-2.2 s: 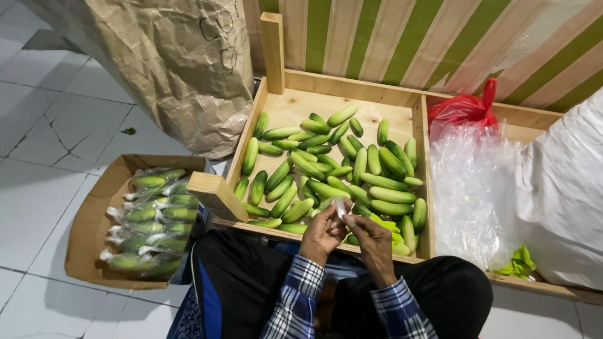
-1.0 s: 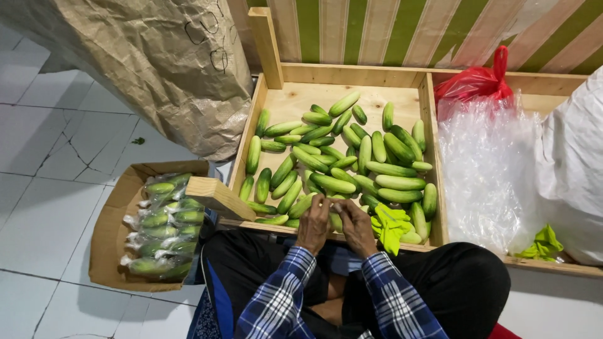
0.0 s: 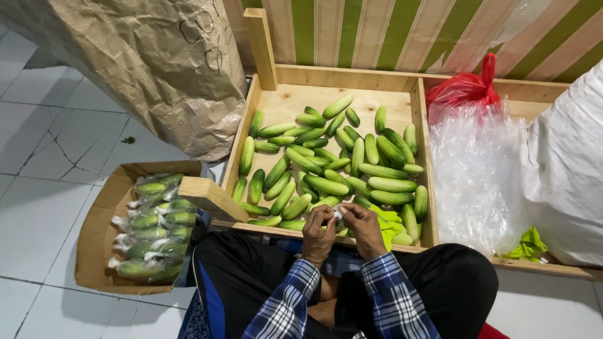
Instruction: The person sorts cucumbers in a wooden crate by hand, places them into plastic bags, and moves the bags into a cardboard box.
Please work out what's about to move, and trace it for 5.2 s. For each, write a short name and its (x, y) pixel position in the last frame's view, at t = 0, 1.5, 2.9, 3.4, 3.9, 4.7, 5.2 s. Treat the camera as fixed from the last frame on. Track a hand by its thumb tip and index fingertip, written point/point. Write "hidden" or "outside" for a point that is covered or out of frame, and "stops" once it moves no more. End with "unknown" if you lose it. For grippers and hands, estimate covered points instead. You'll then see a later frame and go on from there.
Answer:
cucumber in a knotted clear bag: (340, 224) (340, 221) (341, 214) (342, 215) (341, 216) (339, 219) (299, 219)
left hand: (334, 214)/(331, 217) (332, 214)/(334, 210) (334, 193)/(334, 194) (333, 192)/(333, 194) (335, 196)/(334, 191) (336, 200)/(337, 195) (277, 209)/(276, 204)
right hand: (338, 208)/(337, 204) (339, 215)/(339, 211) (341, 207)/(344, 195) (342, 208)/(344, 195) (344, 207)/(347, 193) (336, 218)/(338, 193) (317, 227)/(312, 205)

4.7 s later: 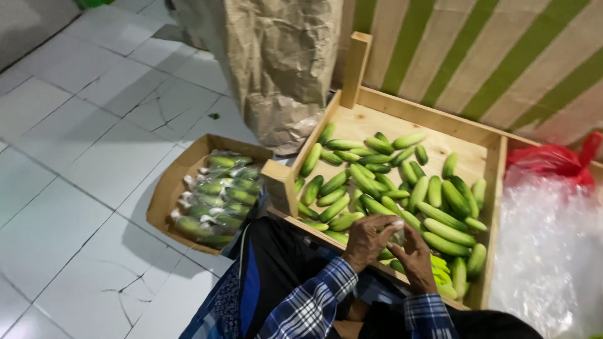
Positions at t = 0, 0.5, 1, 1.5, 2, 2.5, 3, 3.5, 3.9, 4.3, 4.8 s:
cucumber in a knotted clear bag: (392, 244) (359, 230) (265, 216) (219, 192) (225, 179) (217, 173) stops
left hand: (399, 224)/(401, 220) (353, 211)/(352, 207) (230, 195)/(231, 188) (178, 181)/(177, 183) (197, 169)/(194, 170) (206, 181)/(205, 170) (232, 200)/(227, 183) (226, 199)/(224, 181) (220, 202)/(214, 181) (241, 221)/(243, 205) (336, 232)/(345, 218)
right hand: (388, 243)/(395, 220) (369, 244)/(369, 223) (276, 228)/(278, 206) (228, 190)/(238, 192) (234, 189)/(241, 182) (229, 194)/(228, 177) (229, 195)/(218, 180) (226, 190)/(232, 185) (222, 197)/(232, 192) (242, 217)/(237, 209) (345, 234)/(340, 219)

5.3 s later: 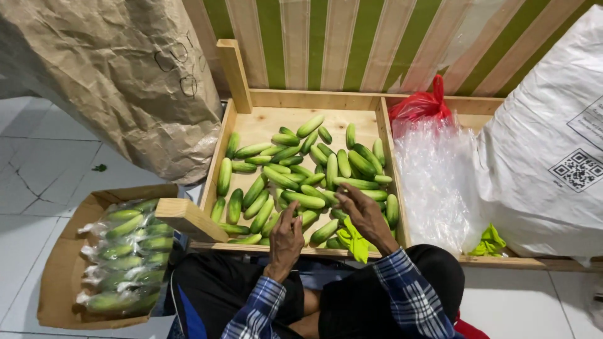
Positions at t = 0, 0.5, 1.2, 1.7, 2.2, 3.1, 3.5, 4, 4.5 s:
green cucumber: hidden hidden hidden hidden hidden hidden (331, 208) (325, 223) (322, 228)
left hand: (299, 217)/(297, 201) (305, 213)/(302, 190) (321, 210)/(311, 186) (304, 192)/(310, 176) (307, 183)/(308, 174) (315, 186)/(320, 175) (333, 214)/(334, 198) (331, 230)/(323, 216) (328, 231)/(319, 213)
right hand: (341, 196)/(338, 183) (348, 194)/(348, 182) (329, 207)/(335, 186) (326, 202)/(329, 181) (322, 199)/(321, 173) (327, 182)/(328, 177) (339, 201)/(336, 197) (359, 229)/(361, 220) (359, 221)/(360, 218)

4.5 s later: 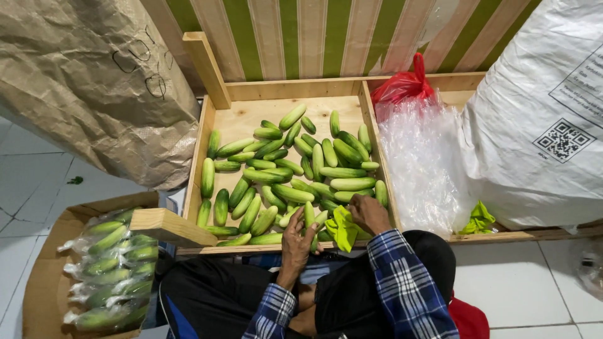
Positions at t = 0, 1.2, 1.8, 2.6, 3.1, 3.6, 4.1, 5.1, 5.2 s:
lime green cloth: (342, 227) (337, 208) (317, 209) (307, 214) (314, 202) (299, 252) (286, 253) (302, 199) (294, 213)
green cucumber: (310, 222) (308, 221) (311, 241) (298, 232) (306, 236) (297, 218) (293, 219) (300, 233) (297, 232)
left hand: (316, 225)/(306, 206) (307, 219)/(305, 195) (310, 226)/(313, 206) (296, 215)/(295, 195) (302, 223)/(299, 200) (288, 218)/(292, 195) (281, 215)/(286, 195) (290, 213)/(293, 198) (285, 211)/(291, 196)
right hand: (348, 210)/(350, 207) (346, 214)/(353, 193) (319, 219)/(321, 201) (312, 223)/(315, 207) (315, 206)/(319, 189) (307, 256)/(307, 232) (296, 259)/(295, 237) (307, 204)/(307, 184) (301, 217)/(302, 193)

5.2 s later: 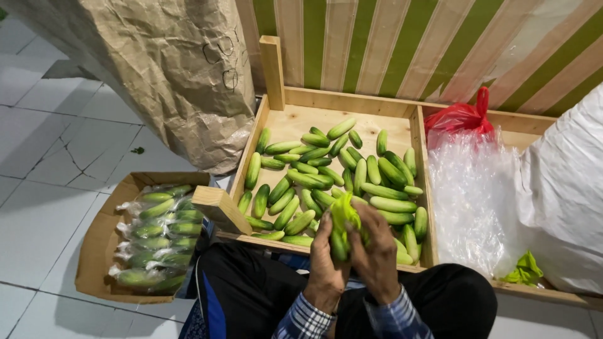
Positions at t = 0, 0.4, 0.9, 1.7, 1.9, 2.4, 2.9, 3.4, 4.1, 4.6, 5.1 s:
lime green cloth: (345, 218) (348, 231) (342, 283) (347, 212) (356, 213) (355, 213) (347, 227) (365, 206) (380, 222) (374, 247) (375, 252)
green cucumber: (339, 237) (339, 236) (329, 228) (337, 232) (338, 230) (342, 232) (335, 216) (349, 225) (327, 221) (325, 222) (322, 224)
left hand: (331, 215)/(339, 202) (331, 215)/(345, 206) (326, 213)/(334, 199) (334, 208)/(343, 195) (339, 202)/(344, 194) (338, 208)/(347, 203) (329, 202)/(346, 195) (345, 205)/(353, 196) (322, 200)/(333, 199) (320, 202)/(330, 202) (318, 203)/(328, 202)
right hand: (349, 223)/(355, 201) (349, 243)/(353, 224) (346, 290)/(340, 270) (352, 230)/(351, 209) (358, 225)/(364, 205) (353, 223)/(359, 204) (349, 230)/(356, 212) (362, 204)/(366, 192) (382, 230)/(385, 213) (370, 251)/(387, 243) (376, 239)/(390, 228)

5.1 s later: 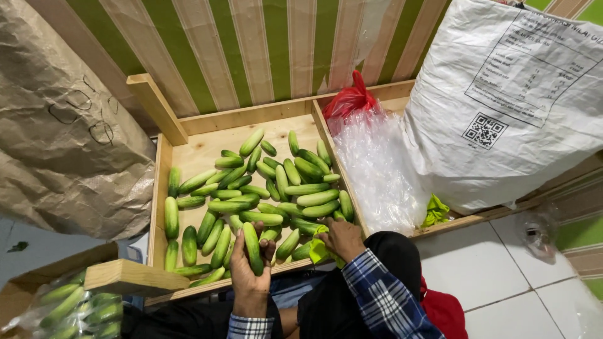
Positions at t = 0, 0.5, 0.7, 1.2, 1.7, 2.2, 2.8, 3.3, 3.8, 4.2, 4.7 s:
green cucumber: (253, 249) (257, 249) (259, 249) (259, 250) (265, 249) (276, 248) (268, 250) (272, 249) (278, 230) (283, 230) (280, 224)
small clear plastic bag: hidden hidden hidden (378, 164) (380, 156) (311, 172) (272, 218) (261, 212) (268, 215) stops
left hand: (240, 230)/(251, 224) (246, 230)/(256, 226) (249, 231)/(258, 226) (248, 232)/(258, 227) (255, 229)/(266, 225) (266, 228)/(277, 219) (258, 232)/(266, 228) (262, 227)/(270, 222) (270, 227)/(273, 217) (264, 228)/(259, 217) (264, 216)/(269, 215)
right hand: (316, 236)/(325, 221) (359, 186)/(366, 185) (363, 176)/(376, 173) (381, 177)/(380, 173) (381, 154)/(380, 152) (311, 193)/(314, 191) (287, 222)/(287, 222) (274, 234)/(261, 229) (283, 231)/(273, 221) (281, 236)/(276, 223) (276, 231)/(272, 216)

